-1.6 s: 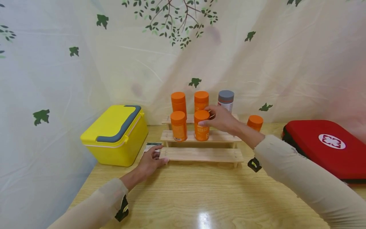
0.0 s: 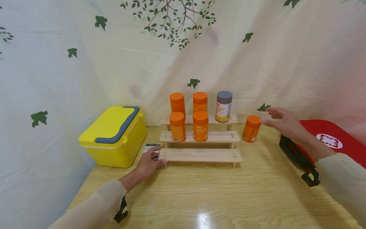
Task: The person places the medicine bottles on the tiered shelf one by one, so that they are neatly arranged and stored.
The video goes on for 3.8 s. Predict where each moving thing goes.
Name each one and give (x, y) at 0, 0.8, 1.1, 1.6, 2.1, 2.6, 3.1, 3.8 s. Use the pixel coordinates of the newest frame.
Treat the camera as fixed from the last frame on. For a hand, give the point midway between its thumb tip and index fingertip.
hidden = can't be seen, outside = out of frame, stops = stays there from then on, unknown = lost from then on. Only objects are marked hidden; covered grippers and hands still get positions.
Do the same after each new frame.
orange medicine bottle: (252, 128) (251, 128) (251, 128) (255, 124) (246, 120) (229, 125) (223, 126) (224, 126)
right hand: (264, 115) (252, 120) (252, 121) (257, 116) (249, 111) (228, 116) (225, 117) (224, 118)

